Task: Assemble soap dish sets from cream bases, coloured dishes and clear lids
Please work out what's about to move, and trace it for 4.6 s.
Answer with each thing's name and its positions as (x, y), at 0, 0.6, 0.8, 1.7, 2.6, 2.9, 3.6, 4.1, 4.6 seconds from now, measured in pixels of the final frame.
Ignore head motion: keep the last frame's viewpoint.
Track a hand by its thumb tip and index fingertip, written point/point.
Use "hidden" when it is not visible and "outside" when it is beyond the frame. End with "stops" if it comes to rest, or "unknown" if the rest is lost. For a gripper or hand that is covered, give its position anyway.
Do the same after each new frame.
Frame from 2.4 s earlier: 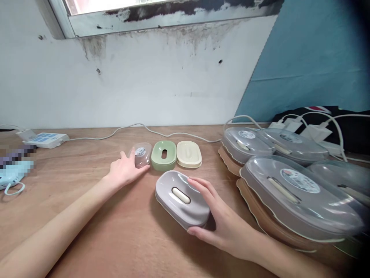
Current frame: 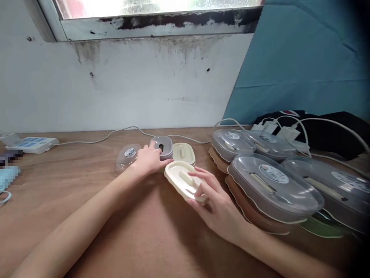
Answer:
grey-lilac soap dish: (162, 148) (155, 150) stops
cream base: (185, 181) (182, 152) (183, 151) stops
clear lid with sticker: (273, 180) (273, 180) (273, 180) (273, 180) (273, 180) (293, 193) (182, 190) (126, 154) (125, 159)
grey-lilac soap dish: (272, 190) (272, 190) (272, 190) (272, 190) (272, 190) (288, 202) (182, 202) (177, 200) (180, 196)
cream base: hidden hidden hidden hidden hidden hidden (178, 221) (173, 221) (172, 215)
left hand: (173, 160)/(160, 155) (163, 167)/(154, 160) (163, 165)/(153, 159) (156, 167)/(152, 156) (232, 173)/(291, 166) (249, 185)/(308, 169) (180, 214)/(187, 166) (137, 148)/(122, 143) (145, 147)/(134, 133)
right hand: (192, 197)/(197, 201) (175, 162)/(178, 160) (177, 160)/(179, 159) (176, 163)/(177, 157) (170, 231)/(161, 213) (174, 241)/(164, 221) (187, 220)/(198, 168) (188, 220)/(176, 198) (190, 214)/(181, 192)

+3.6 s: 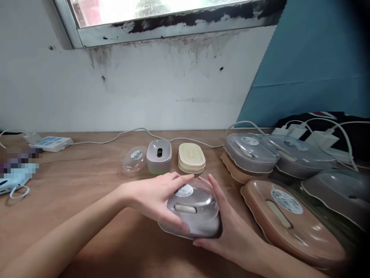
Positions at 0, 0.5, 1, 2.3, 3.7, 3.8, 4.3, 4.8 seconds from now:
clear lid with sticker: (190, 201) (132, 156) stops
grey-lilac soap dish: (190, 212) (184, 209) (187, 206) (161, 147) (161, 147) stops
cream base: (184, 236) (178, 233) (178, 227) (194, 193) (190, 152) (189, 152) stops
left hand: (186, 228)/(196, 173) (143, 151)/(129, 145) (152, 150)/(141, 135) (158, 171)/(164, 148) (166, 162)/(165, 152) (165, 162)/(165, 151) (165, 162)/(165, 152) (176, 156)/(178, 147)
right hand: (195, 233)/(209, 176) (196, 233)/(182, 208) (198, 228)/(189, 202) (209, 208)/(200, 206) (188, 162)/(187, 161) (189, 161)/(187, 160) (191, 156)/(188, 157) (190, 153)/(191, 147)

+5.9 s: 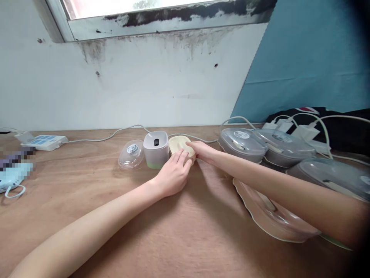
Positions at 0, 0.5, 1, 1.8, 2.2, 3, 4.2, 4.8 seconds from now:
cream base: (184, 159) (184, 159) (182, 153) (185, 153) (195, 155) (208, 159) stops
stack of cream bases: (184, 164) (184, 164) (182, 157) (185, 157) (196, 159) (208, 163) stops
cream base: (182, 147) (182, 147) (182, 146) (185, 145) (195, 147) (207, 148) stops
clear lid with sticker: (243, 140) (239, 138) (238, 139) (233, 138) (232, 137) (183, 200) (132, 150) hidden
grey-lilac soap dish: (242, 148) (236, 146) (236, 146) (231, 144) (231, 143) (183, 210) (177, 205) (165, 153)
cream base: hidden hidden hidden hidden hidden hidden (173, 226) (177, 210)
left hand: (184, 175)/(190, 161) (173, 197)/(181, 192) (191, 169)/(194, 151) (191, 162)/(196, 155) (198, 164)/(205, 158) (172, 215)/(177, 174) (141, 152)/(129, 139) (154, 172)/(162, 150)
right hand: (181, 145)/(182, 143) (219, 145)/(233, 130) (225, 148)/(234, 132) (222, 150)/(230, 129) (223, 151)/(230, 128) (195, 225)/(179, 188) (189, 234)/(179, 203) (193, 228)/(185, 179)

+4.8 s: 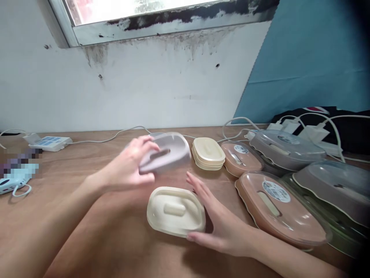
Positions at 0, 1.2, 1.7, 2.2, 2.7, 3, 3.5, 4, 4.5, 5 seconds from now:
grey-lilac soap dish: (165, 154) (157, 139) (157, 139) (156, 140) (159, 139) (156, 139) stops
cream base: (176, 212) (184, 174) (181, 162) (180, 152) stops
clear lid with sticker: (279, 201) (279, 201) (279, 201) (279, 201) (254, 195) (207, 212) (191, 186) (121, 198) (118, 200) (118, 200)
pink soap dish: (276, 210) (276, 210) (276, 210) (276, 210) (251, 202) (206, 223) (192, 201) (186, 195) (194, 197) (180, 174)
cream base: hidden hidden hidden hidden hidden (202, 240) (191, 223) (184, 217) (194, 220) (193, 211)
left hand: (153, 173)/(161, 151) (165, 141)/(156, 142) (164, 145)/(156, 146) (163, 145)/(156, 146) (180, 150)/(169, 136) (184, 234)/(210, 184) (184, 208)/(192, 166) (127, 211)/(117, 186) (187, 228)/(194, 178) (167, 193)/(171, 175)
right hand: (192, 231)/(185, 181) (182, 187)/(190, 188) (176, 178)/(178, 175) (191, 175)/(191, 167) (234, 208)/(238, 182) (214, 239)/(196, 215) (206, 221)/(206, 164) (201, 218)/(188, 199) (201, 218)/(195, 188) (213, 225)/(199, 173)

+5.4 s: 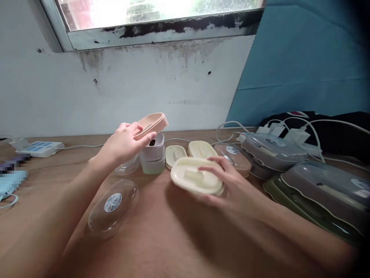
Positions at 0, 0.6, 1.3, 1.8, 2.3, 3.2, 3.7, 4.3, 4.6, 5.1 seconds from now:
cream base: (175, 154) (175, 154) (175, 154) (175, 154) (172, 160) (175, 173) (189, 209) (201, 222) (199, 218) (208, 160)
pink soap dish: (150, 126) (150, 136) stops
cream base: (197, 176) (178, 153) (175, 151) (173, 145) (175, 151) (177, 165) (188, 198) (200, 209) (198, 205) (207, 150)
left hand: (155, 133)/(144, 132) (161, 141)/(148, 144) (160, 144)/(154, 143) (160, 145)/(153, 143) (159, 145)/(153, 144) (172, 153)/(164, 139) (195, 232)/(188, 180) (189, 215)/(182, 191) (192, 193)/(189, 185) (203, 144)/(197, 140)
right hand: (203, 193)/(198, 171) (168, 157)/(185, 154) (174, 164)/(180, 160) (180, 157)/(180, 152) (183, 164)/(183, 159) (187, 180)/(186, 182) (207, 234)/(196, 179) (205, 243)/(196, 195) (201, 240)/(196, 185) (210, 169)/(208, 148)

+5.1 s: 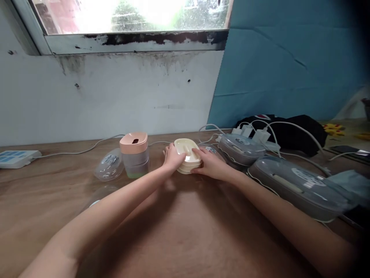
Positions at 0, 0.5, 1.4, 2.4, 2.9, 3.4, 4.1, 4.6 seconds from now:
clear lid with sticker: (212, 151) (215, 161) (149, 201) (107, 201) (106, 191) stops
pink soap dish: (213, 156) (213, 169) (174, 224) (171, 171) (159, 165) (159, 160) stops
cream base: hidden hidden (175, 251) (166, 215) (170, 215) (205, 219) (212, 166) (208, 161)
left hand: (184, 145)/(179, 142) (189, 171)/(193, 157) (146, 232)/(153, 180) (121, 210)/(110, 181) (158, 231)/(165, 209) (189, 179)/(195, 174) (190, 166)/(194, 157) (184, 188)/(191, 171)
right hand: (192, 168)/(190, 149) (207, 181)/(210, 159) (196, 245)/(187, 187) (170, 186)/(178, 179) (159, 175)/(162, 166) (221, 253)/(198, 224) (216, 181)/(207, 171) (226, 145)/(250, 134)

